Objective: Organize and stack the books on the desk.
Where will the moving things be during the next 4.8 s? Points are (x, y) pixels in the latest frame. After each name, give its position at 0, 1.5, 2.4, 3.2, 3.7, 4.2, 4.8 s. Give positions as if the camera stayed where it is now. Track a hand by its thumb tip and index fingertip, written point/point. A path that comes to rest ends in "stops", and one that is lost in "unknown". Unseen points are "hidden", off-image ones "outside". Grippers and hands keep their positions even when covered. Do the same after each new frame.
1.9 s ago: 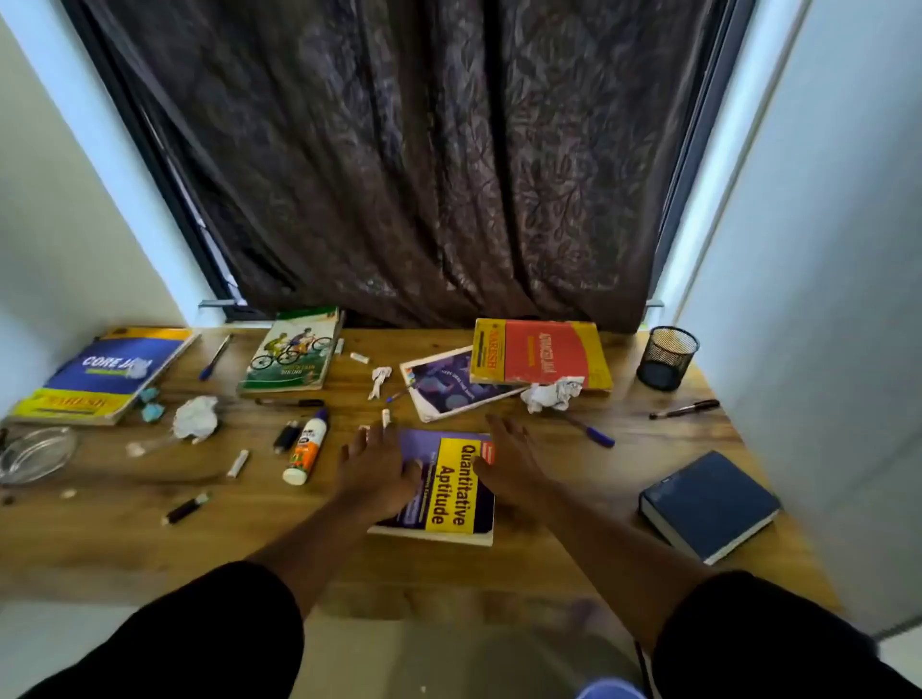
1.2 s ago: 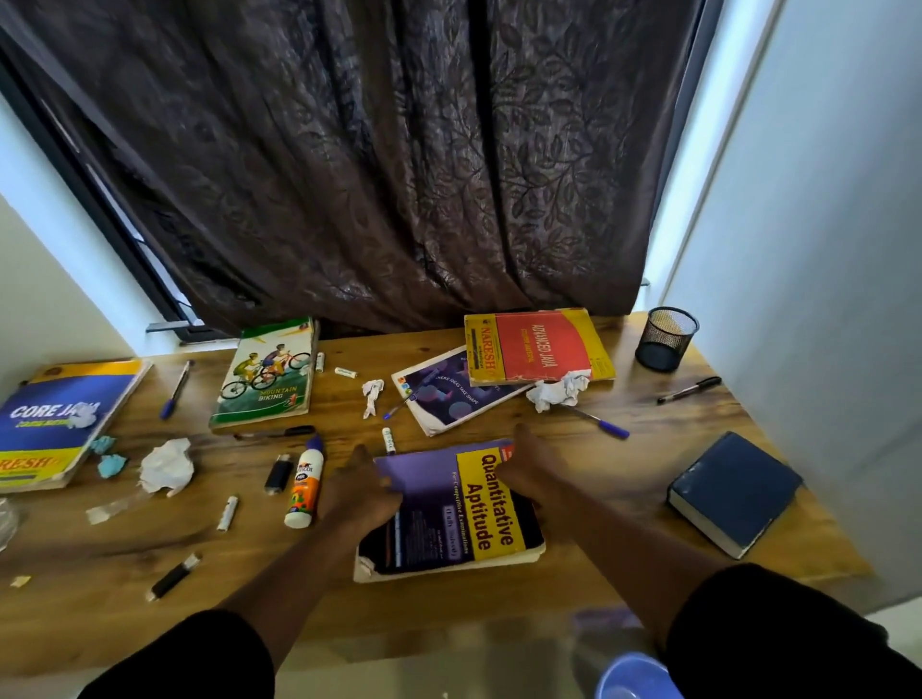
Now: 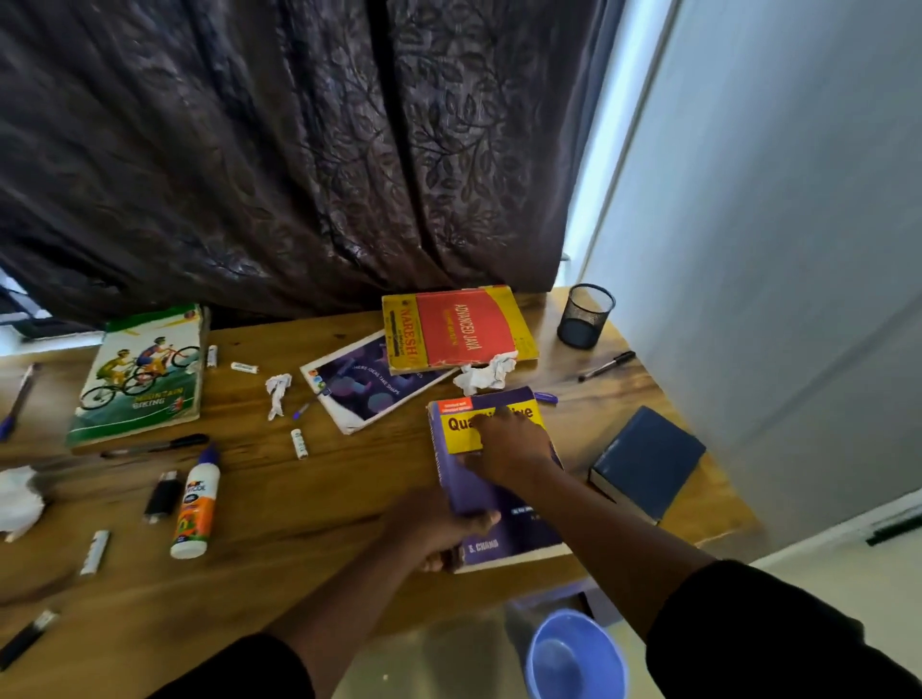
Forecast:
purple and yellow Quantitative Aptitude book: (497, 480) (505, 460) stops
purple notebook with white border: (367, 380) (367, 375) (375, 364) (348, 437) (381, 486) (358, 500) (362, 467)
blue ballpoint pen: (311, 402) (279, 375) stops
left hand: (504, 514)/(456, 537) (286, 389)/(279, 366) (329, 335)/(325, 334) (278, 469)/(264, 452) (331, 535)/(328, 528) (301, 530)/(286, 528) (118, 452)/(114, 434)
right hand: (463, 459)/(477, 427) (352, 431)/(347, 411) (355, 380)/(363, 390) (398, 433)/(386, 410) (430, 474)/(412, 428) (404, 494)/(396, 454) (191, 444)/(188, 430)

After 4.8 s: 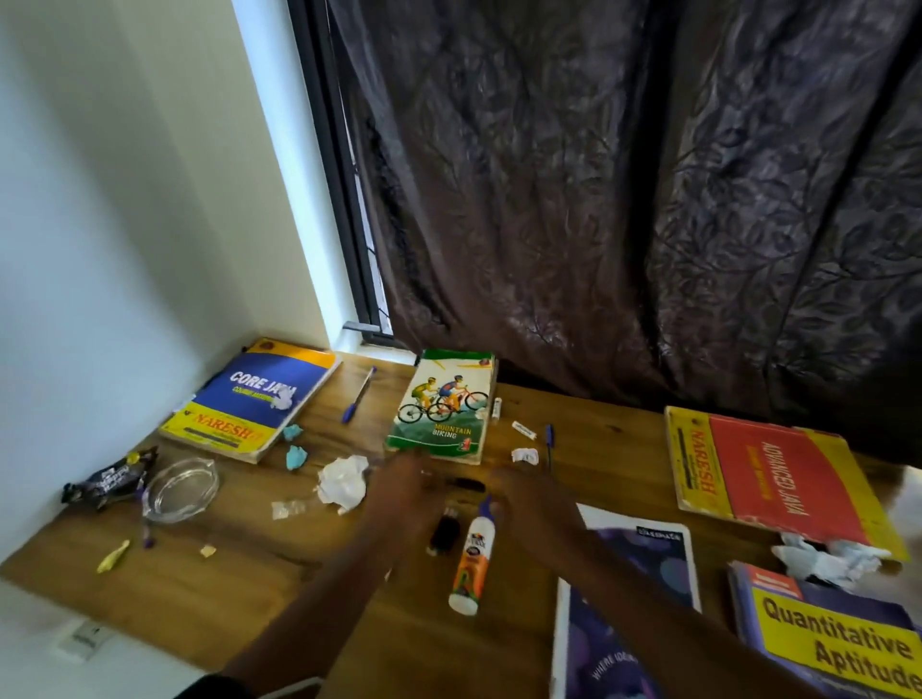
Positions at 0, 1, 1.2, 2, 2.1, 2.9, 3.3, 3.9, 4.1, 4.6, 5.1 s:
purple and yellow Quantitative Aptitude book: (836, 656) (836, 656) (836, 656) (836, 656) (836, 656) (836, 656) (836, 656) (836, 656) (836, 656) (836, 656) outside
green Mountain Biking notebook: (445, 405) (443, 395) (435, 388) (597, 559) (613, 589) (609, 627) (614, 615) (593, 610) stops
red and yellow Advanced Java book: (778, 480) (778, 480) (778, 480) (778, 480) (778, 480) (778, 480) (778, 480) (772, 474) (774, 479) (769, 473) (793, 463)
left hand: (439, 482)/(438, 463) (411, 407)/(408, 398) (399, 402)/(391, 387) (553, 559)/(541, 545) (566, 580)/(550, 569) (583, 597)/(568, 528) (617, 552)/(591, 521) (691, 442)/(676, 414) (707, 439)/(689, 401) (727, 419)/(721, 401) (793, 403)/(798, 391)
right hand: (493, 501)/(490, 484) (439, 446)/(458, 441) (453, 416)/(467, 414) (651, 558)/(657, 549) (671, 594)/(673, 574) (689, 618)/(687, 580) (690, 586)/(692, 548) (688, 505)/(707, 485) (689, 508)/(704, 498) (735, 530)/(721, 504) (858, 659)/(889, 620)

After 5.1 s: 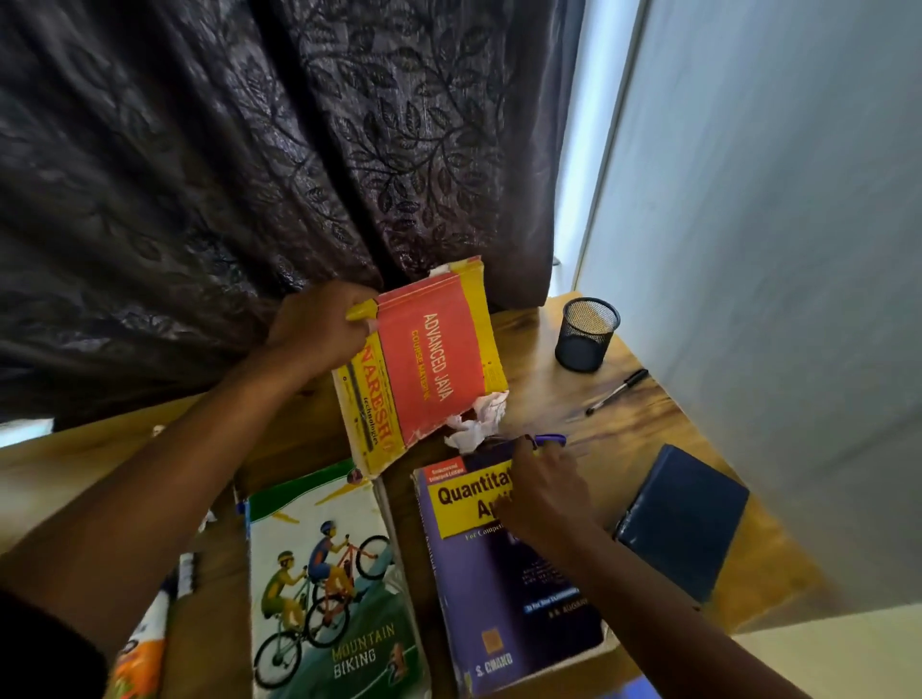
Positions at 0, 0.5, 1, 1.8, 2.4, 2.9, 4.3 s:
purple and yellow Quantitative Aptitude book: (511, 562) (517, 557) (517, 556) (521, 572) (536, 574) (522, 561) (519, 549)
red and yellow Advanced Java book: (421, 363) (348, 394) (282, 489) (390, 613) outside (590, 698) outside
left hand: (379, 317)/(386, 301) (260, 388)/(274, 370) (180, 543)/(175, 511) (350, 649)/(328, 613) (461, 683)/(448, 653) (478, 652)/(479, 642) (408, 551)/(399, 560)
right hand: (502, 500)/(516, 454) (495, 527)/(540, 481) (512, 501)/(514, 488) (536, 511)/(532, 517) (532, 521)/(530, 515) (515, 498)/(511, 482) (460, 473)/(477, 428)

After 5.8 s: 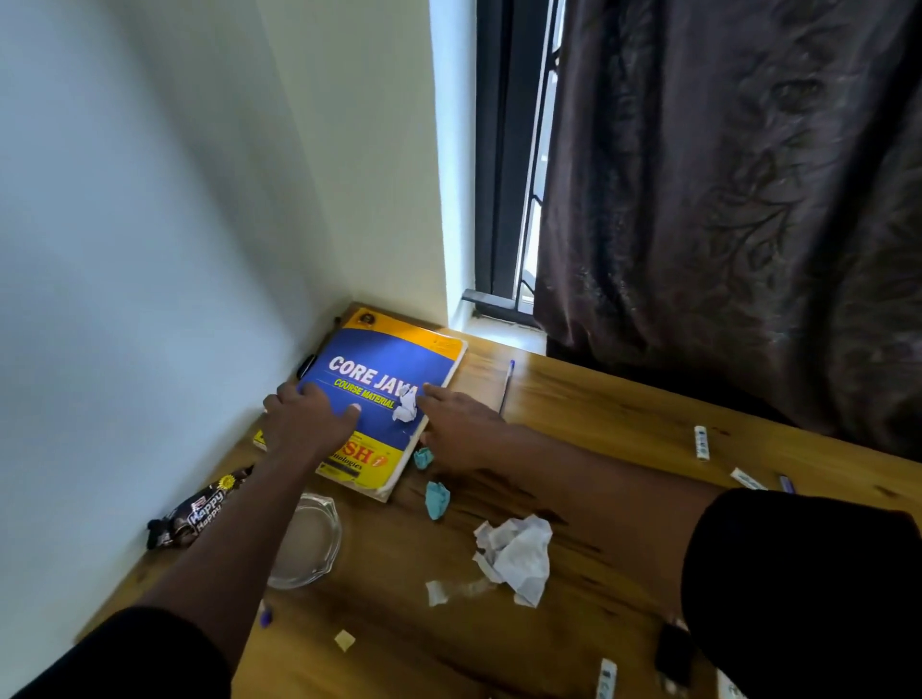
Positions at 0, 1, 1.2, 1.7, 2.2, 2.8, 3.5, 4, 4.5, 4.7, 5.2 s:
blue and yellow Core Java book: (366, 396) (388, 397) (388, 379) (471, 312) outside outside outside outside outside outside outside
left hand: (352, 407)/(302, 397) (340, 362)/(325, 363) (344, 334)/(327, 331) (396, 263)/(373, 261) outside/(913, 538) outside outside outside outside outside outside
right hand: (424, 432)/(420, 389) (461, 459)/(442, 404) (470, 449)/(456, 395) (494, 362)/(507, 365) outside outside outside outside outside outside outside

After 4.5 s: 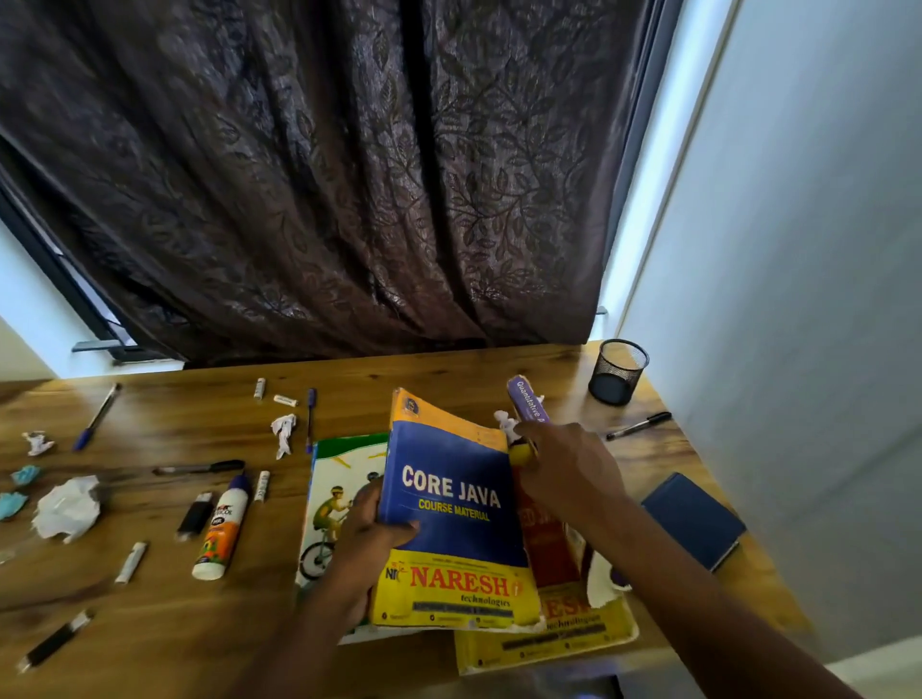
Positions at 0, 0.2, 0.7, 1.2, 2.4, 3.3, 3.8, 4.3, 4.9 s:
purple and yellow Quantitative Aptitude book: (555, 483) (565, 470) (552, 497) (542, 527) (535, 526) (531, 533) stops
blue and yellow Core Java book: (452, 512) (497, 511) (494, 538) (475, 557) (564, 627) stops
small thick dark blue book: (691, 522) (691, 522) (691, 522) (691, 522) (691, 522) (681, 529) (681, 501) (523, 479) (523, 493)
left hand: (428, 524)/(409, 479) (472, 528)/(453, 486) (498, 539)/(490, 496) (453, 505)/(475, 524) (472, 501)/(460, 478) (680, 522)/(655, 501) (688, 489)/(661, 461) (507, 477)/(498, 470) (512, 451)/(485, 426)
right hand: (526, 463)/(516, 422) (533, 458)/(537, 426) (509, 515)/(512, 468) (471, 540)/(452, 467) (475, 536)/(473, 484) (682, 546)/(705, 515) (700, 519)/(744, 482) (543, 481)/(557, 453) (509, 641)/(512, 517)

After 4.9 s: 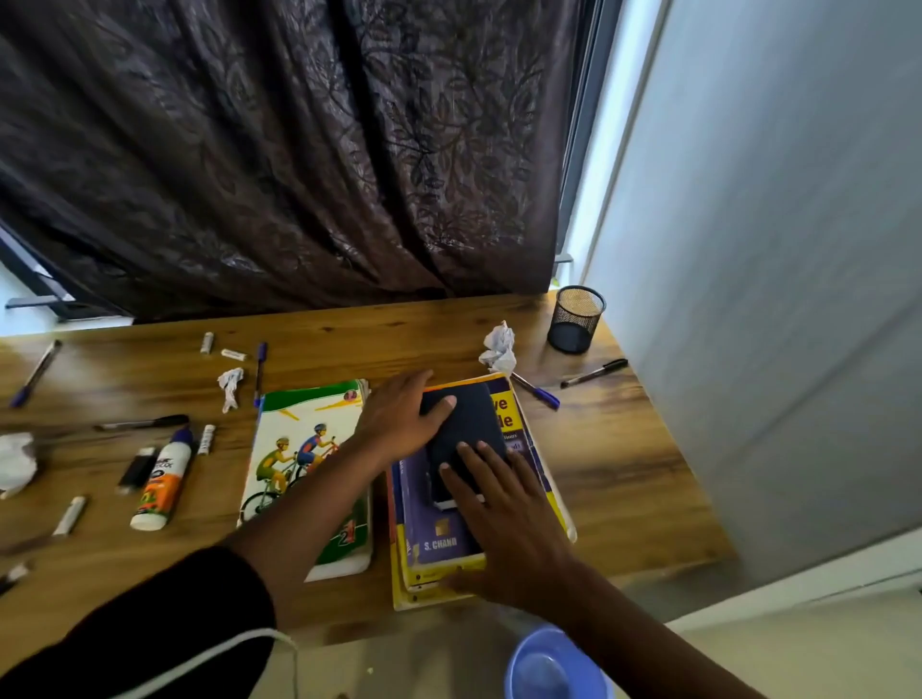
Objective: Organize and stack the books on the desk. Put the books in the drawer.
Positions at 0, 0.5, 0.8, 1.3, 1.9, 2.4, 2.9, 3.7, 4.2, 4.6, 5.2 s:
wooden desk drawer: hidden hidden hidden hidden hidden hidden hidden (441, 618) (461, 604) (446, 671) outside
left hand: (454, 398)/(431, 375) (484, 406)/(470, 400) (486, 410)/(471, 404) (346, 418)/(337, 381) (314, 443)/(310, 381) (309, 452)/(317, 392) (345, 497)/(349, 486) (356, 655)/(378, 659) (288, 649)/(348, 633) outside outside/(382, 688)
right hand: (439, 578)/(447, 462) (459, 616)/(451, 470) (458, 609)/(451, 474) (338, 571)/(332, 516) (289, 578)/(278, 525) (289, 585)/(271, 540) (318, 627)/(310, 618) (472, 664)/(472, 668) (493, 644)/(495, 617) outside outside/(470, 670)

